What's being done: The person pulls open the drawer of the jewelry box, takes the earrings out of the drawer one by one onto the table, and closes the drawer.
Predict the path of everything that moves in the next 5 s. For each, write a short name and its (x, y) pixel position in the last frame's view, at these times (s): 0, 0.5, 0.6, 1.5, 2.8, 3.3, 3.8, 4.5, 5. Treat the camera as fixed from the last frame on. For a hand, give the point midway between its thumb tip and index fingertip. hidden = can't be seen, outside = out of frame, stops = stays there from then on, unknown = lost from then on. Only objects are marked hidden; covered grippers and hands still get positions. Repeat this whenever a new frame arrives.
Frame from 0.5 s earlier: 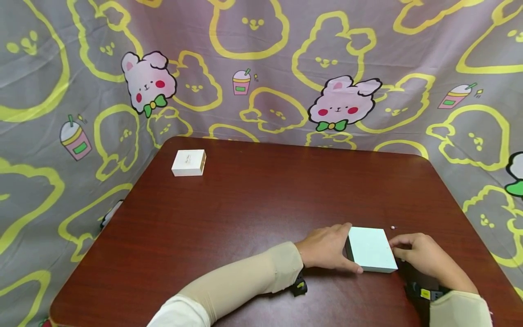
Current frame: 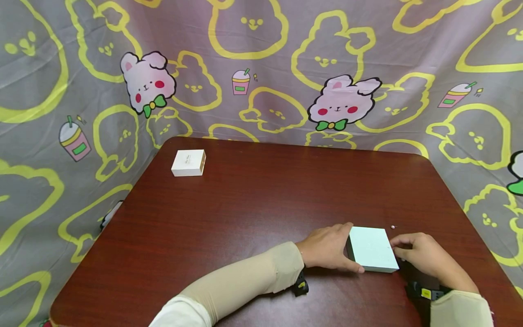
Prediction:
left hand: (359, 251) (359, 251) (360, 251) (345, 244) (258, 210) (226, 209) (209, 198) (195, 187) (182, 175)
right hand: (391, 250) (392, 250) (392, 250) (393, 248) (362, 218) (334, 216) (310, 210) (283, 204) (267, 204)

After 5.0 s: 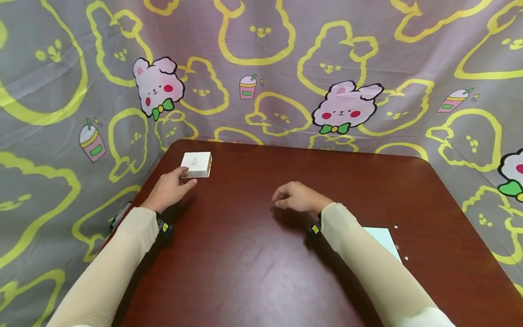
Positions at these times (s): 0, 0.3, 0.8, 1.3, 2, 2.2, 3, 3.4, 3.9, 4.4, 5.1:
white jewelry box with drawer: (196, 164) (196, 164) (196, 164) (196, 164) (197, 165) (197, 165) (203, 167) (206, 170) (209, 172) (213, 176) (217, 179)
left hand: (191, 176) (189, 169) (185, 162) (184, 158) (186, 153) (187, 153) (195, 156) (199, 160) (203, 163) (208, 166) (212, 168)
right hand: (274, 204) (265, 202) (253, 195) (242, 195) (230, 189) stops

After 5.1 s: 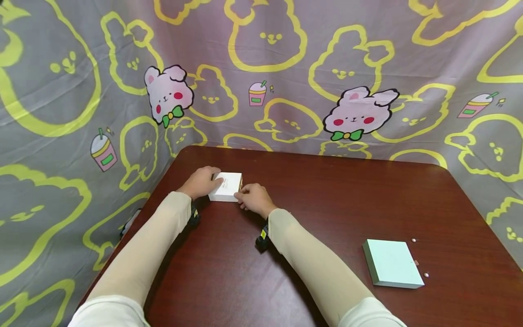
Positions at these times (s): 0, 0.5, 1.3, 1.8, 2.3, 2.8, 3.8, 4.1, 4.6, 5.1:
white jewelry box with drawer: (226, 186) (228, 190) (233, 194) (235, 198) (236, 201) (237, 203) (240, 208) (241, 209) (243, 212) (246, 215)
left hand: (221, 175) (224, 178) (228, 183) (230, 188) (231, 191) (232, 193) (234, 197) (235, 199) (237, 202) (240, 205)
right hand: (235, 197) (238, 200) (242, 205) (245, 210) (247, 213) (248, 216) (252, 221) (253, 223) (256, 226) (259, 229)

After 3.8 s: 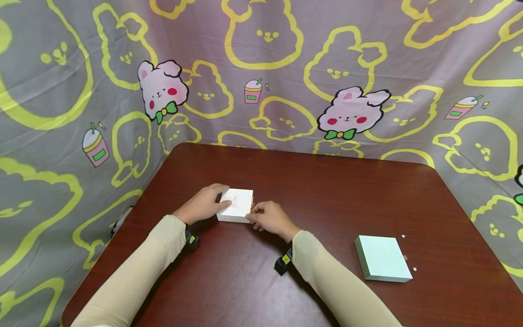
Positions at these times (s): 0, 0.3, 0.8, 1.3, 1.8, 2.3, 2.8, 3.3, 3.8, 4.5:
white jewelry box with drawer: (235, 205) (236, 207) (238, 209) (241, 212) (243, 215) (246, 217) (248, 220) (250, 221) (252, 223) (255, 227)
left hand: (229, 195) (230, 197) (232, 199) (235, 203) (237, 205) (239, 207) (242, 210) (244, 211) (246, 214) (248, 216)
right hand: (247, 219) (248, 221) (251, 223) (254, 226) (257, 230) (259, 233) (262, 235) (264, 237) (267, 240) (270, 243)

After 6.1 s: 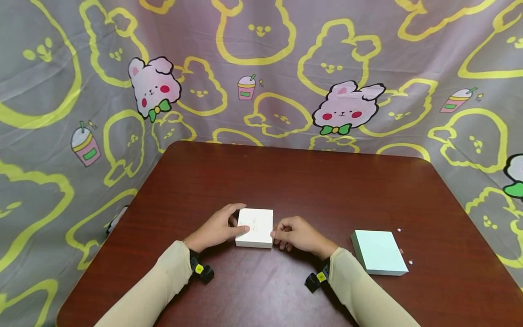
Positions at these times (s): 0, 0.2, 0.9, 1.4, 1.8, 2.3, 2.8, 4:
right hand: (273, 238) (273, 231) (274, 230) (275, 233) (276, 233) (279, 233) (283, 234) (295, 235)

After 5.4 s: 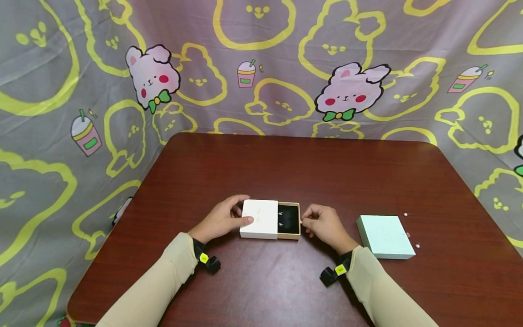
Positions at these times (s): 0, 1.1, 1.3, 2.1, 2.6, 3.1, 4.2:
right hand: (302, 222) (302, 221) (302, 218) (293, 212) (286, 210) (283, 210) (279, 214)

